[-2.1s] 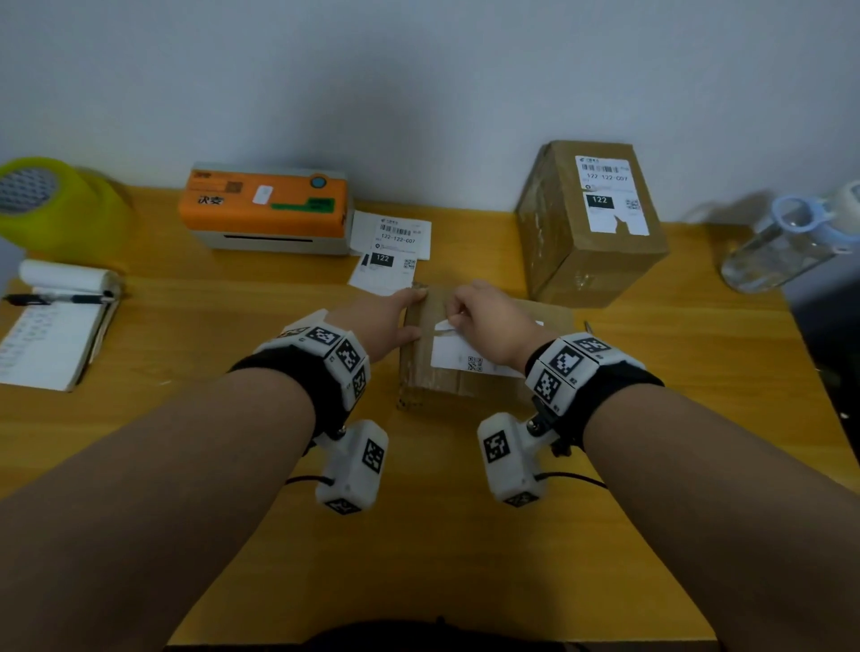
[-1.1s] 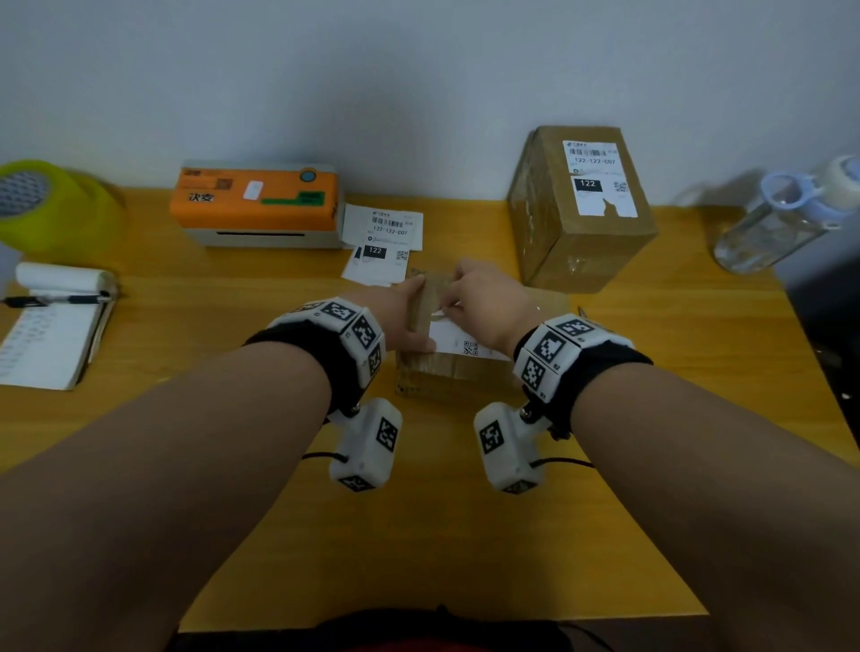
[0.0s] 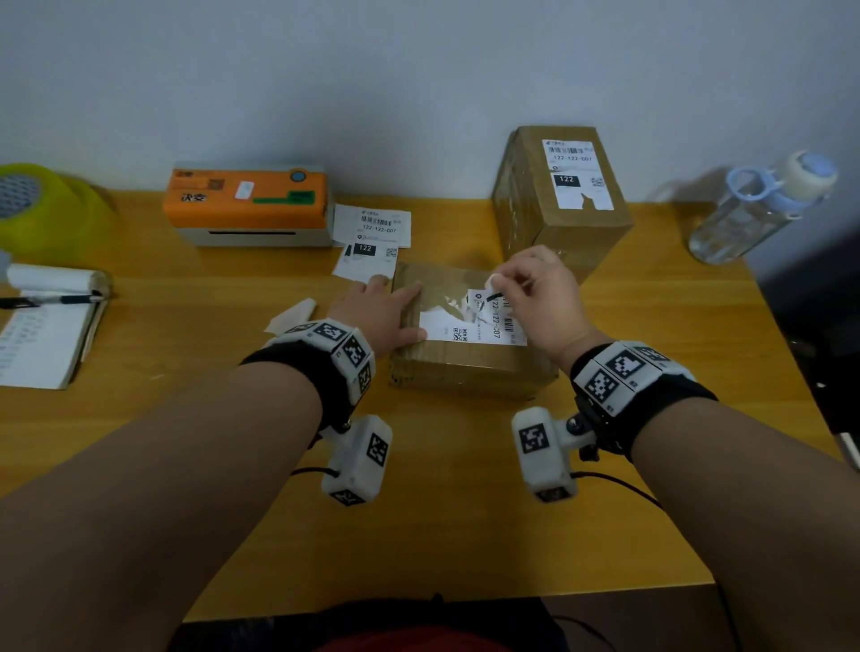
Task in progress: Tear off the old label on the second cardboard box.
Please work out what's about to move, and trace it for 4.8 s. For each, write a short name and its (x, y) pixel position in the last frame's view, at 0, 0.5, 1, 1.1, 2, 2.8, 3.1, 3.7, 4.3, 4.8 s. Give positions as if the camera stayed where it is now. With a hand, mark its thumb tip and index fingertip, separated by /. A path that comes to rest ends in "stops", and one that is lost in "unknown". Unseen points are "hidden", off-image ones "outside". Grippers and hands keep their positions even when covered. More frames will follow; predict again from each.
flat brown cardboard box: (473, 331) (471, 328) (471, 328) (471, 328) (471, 328) (473, 328) (477, 339) (448, 359) stops
torn old shipping label: (477, 323) (475, 321) (498, 308) (498, 308) (435, 320) (438, 329) (458, 323) (444, 356) stops
small torn label scrap: (492, 289) (486, 275) (345, 322) (330, 342) hidden hidden hidden hidden hidden hidden
left hand: (427, 331)/(417, 276) (441, 298)/(429, 271) (336, 310)/(330, 315) (326, 324)/(320, 327) (398, 319)/(384, 294) (407, 327)/(405, 303) (404, 305)/(404, 280) (420, 326)/(407, 277) stops
right hand: (494, 274)/(489, 277) (484, 275)/(481, 262) (417, 304)/(407, 289) (415, 324)/(415, 311) (417, 336)/(433, 305) (431, 330)/(448, 308) (451, 346)/(475, 290) (443, 328)/(431, 292) (438, 309)/(433, 307) (436, 303)/(422, 292)

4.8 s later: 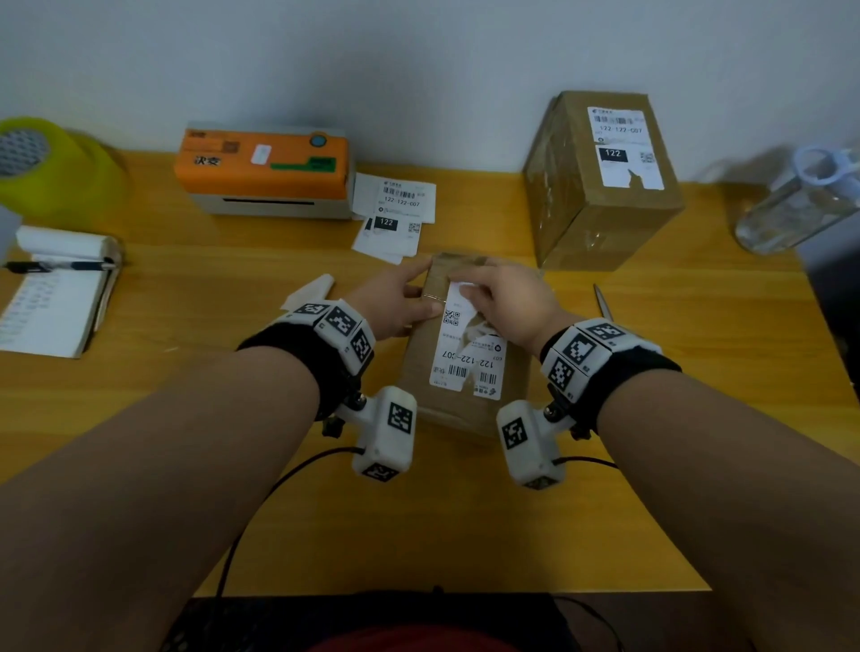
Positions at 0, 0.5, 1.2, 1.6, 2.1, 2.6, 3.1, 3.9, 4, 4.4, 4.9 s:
flat brown cardboard box: (469, 343) (468, 343) (468, 344) (468, 342) (468, 346) (470, 341) (480, 331) (487, 336) (485, 337) (485, 336) (485, 317)
torn old shipping label: (468, 345) (468, 346) (468, 349) (468, 348) (466, 348) (470, 343) (480, 333) (485, 340) (486, 341) (485, 345) (485, 330)
left hand: (442, 310)/(433, 260) (439, 309)/(433, 262) (443, 307)/(433, 257) (444, 308)/(432, 247) (443, 305)/(443, 253) (447, 301)/(442, 251) (456, 287)/(455, 245) (464, 306)/(457, 247) (457, 335)/(463, 261) (456, 348)/(458, 268) (457, 314)/(457, 255)
right hand: (463, 285)/(448, 273) (465, 284)/(451, 274) (461, 280)/(458, 288) (456, 285)/(453, 282) (455, 276)/(455, 269) (467, 294)/(453, 269) (475, 272)/(467, 277) (497, 298)/(484, 262) (491, 304)/(475, 257) (483, 308)/(474, 312) (494, 307)/(484, 295)

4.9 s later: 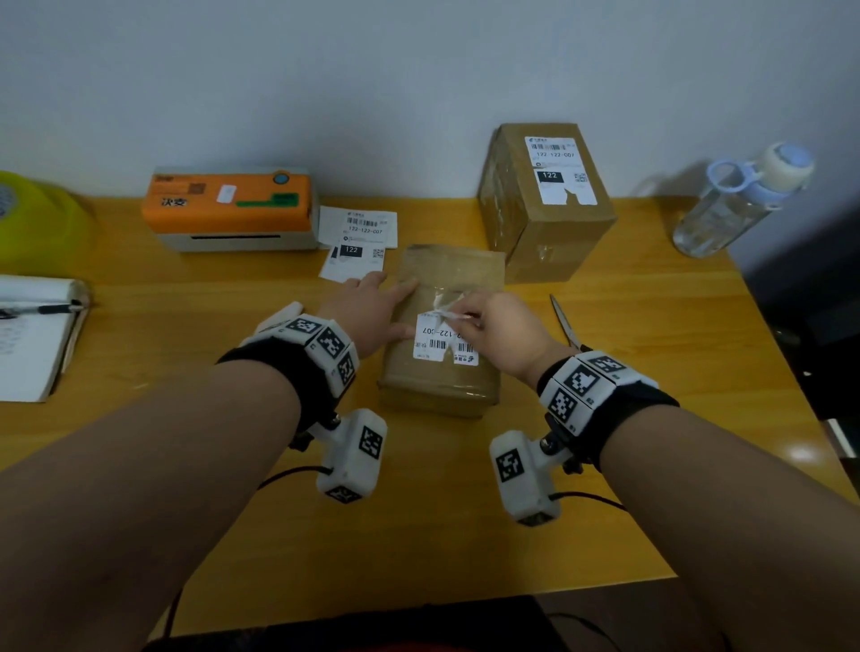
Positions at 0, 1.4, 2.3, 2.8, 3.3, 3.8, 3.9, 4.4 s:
flat brown cardboard box: (445, 329) (449, 321) (455, 316) stops
torn old shipping label: (445, 341) (423, 328) (424, 325) (421, 320) (430, 325) (436, 323) stops
left hand: (419, 328)/(416, 274) (416, 334)/(408, 272) (410, 334)/(403, 268) (405, 320)/(396, 264) (404, 320)/(397, 264) (406, 320)/(397, 264) (406, 320)/(397, 264) (414, 315)/(401, 258)
right hand: (452, 319)/(443, 308) (431, 297)/(425, 291) (437, 301)/(414, 279) (415, 290)/(412, 290) (431, 292)/(425, 294) (438, 293)/(432, 294) (445, 292)/(439, 291) (460, 248)/(450, 244)

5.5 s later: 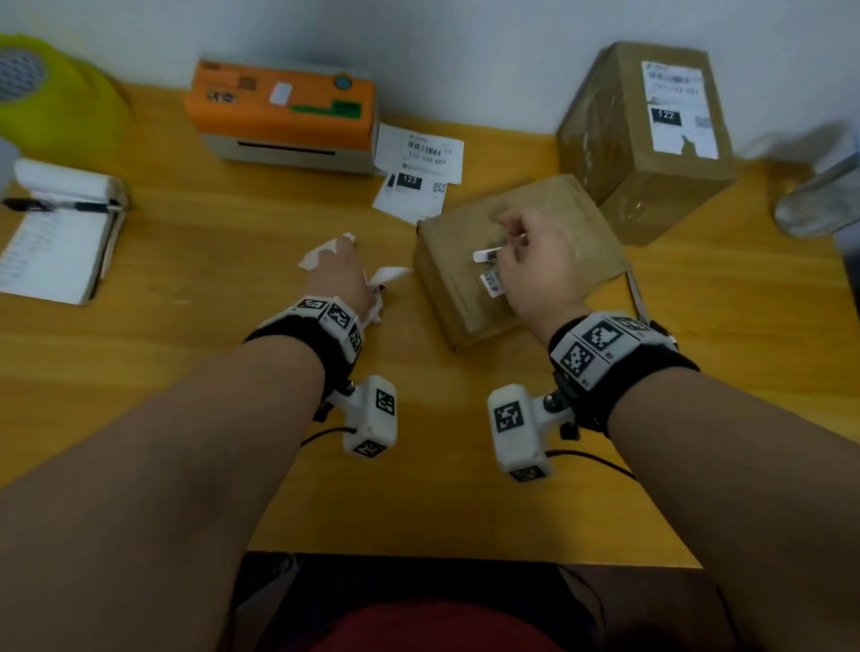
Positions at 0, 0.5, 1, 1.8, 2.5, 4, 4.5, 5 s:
torn old shipping label: (492, 272) (498, 267) (495, 260) (485, 250) (482, 258) (492, 260) (495, 247) (507, 255)
left hand: (371, 288)/(347, 250) (470, 279)/(434, 243) (470, 259)/(451, 196) (451, 237)/(456, 192) (449, 240)/(458, 197) (452, 238)/(457, 197) (453, 239)/(464, 188) (452, 233)/(470, 201)
right hand: (509, 243)/(496, 219) (517, 274)/(539, 220) (506, 275)/(517, 232) (490, 243)/(463, 222) (476, 228)/(473, 234) (497, 237)/(484, 234) (468, 237)/(501, 251) (494, 234)/(519, 247)

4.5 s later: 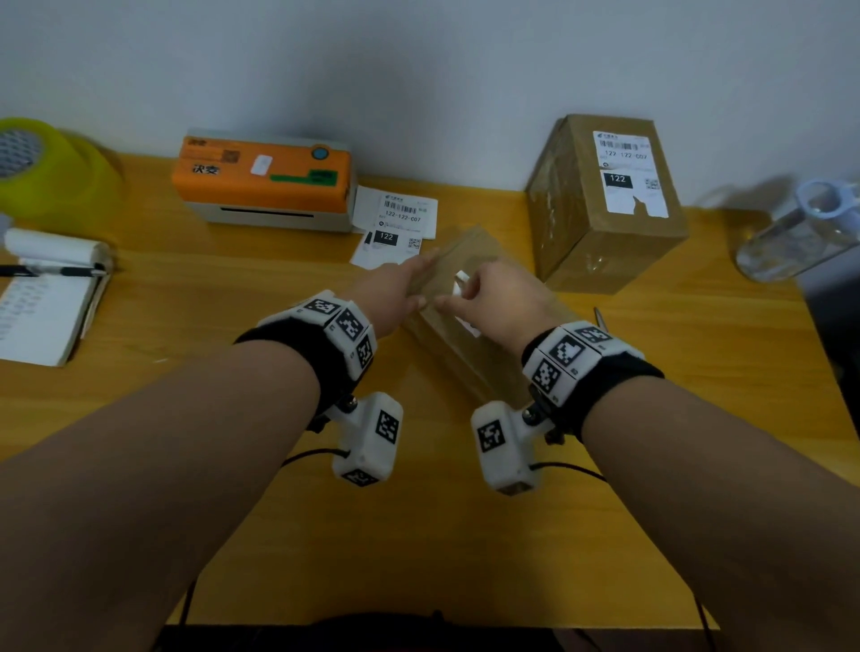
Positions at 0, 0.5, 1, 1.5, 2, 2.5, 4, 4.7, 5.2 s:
torn old shipping label: (465, 302) (477, 311) (485, 301) (489, 315) (496, 308) (481, 292) (536, 320) (356, 333) (347, 357)
left hand: (423, 297)/(433, 248) (422, 291)/(440, 260) (437, 294)/(465, 256) (473, 308)/(480, 299) (487, 294)/(483, 293) (467, 306)/(470, 252) (449, 318)/(447, 261) (359, 316)/(344, 331) (325, 353)/(321, 353)
right hand: (435, 296)/(469, 308) (461, 292)/(485, 305) (479, 327)/(498, 291) (483, 353)/(495, 280) (482, 352)/(496, 280) (470, 318)/(496, 264) (531, 300)/(525, 280) (436, 280)/(433, 273) (408, 283)/(401, 269)

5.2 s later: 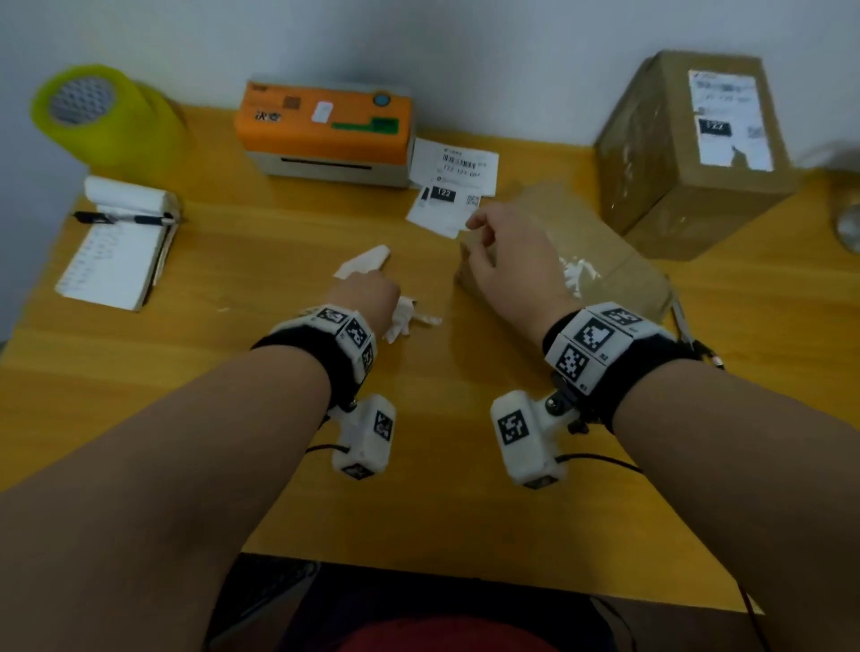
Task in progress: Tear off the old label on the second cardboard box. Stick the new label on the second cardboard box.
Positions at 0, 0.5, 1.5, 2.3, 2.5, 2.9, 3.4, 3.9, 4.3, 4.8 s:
new white shipping label: (451, 190) (451, 190) (473, 184) (551, 156) (568, 175) (541, 157) (531, 181) (519, 196) (503, 203) (494, 197)
left hand: (381, 310)/(376, 310) (443, 200)/(425, 200) (439, 209)/(428, 189) (512, 69)/(504, 85) (526, 77)/(518, 92) (556, 71)/(555, 88) (560, 82)/(561, 90) (556, 87)/(553, 104) (553, 85)/(544, 102) (539, 85)/(536, 96)
right hand: (475, 237)/(468, 223) (545, 146)/(535, 135) (516, 154)/(512, 144) (575, 78)/(565, 91) (574, 90)/(569, 112) (558, 84)/(553, 60) (565, 94)/(544, 76) (560, 104)/(539, 87) (554, 103)/(534, 104) (546, 97)/(524, 99)

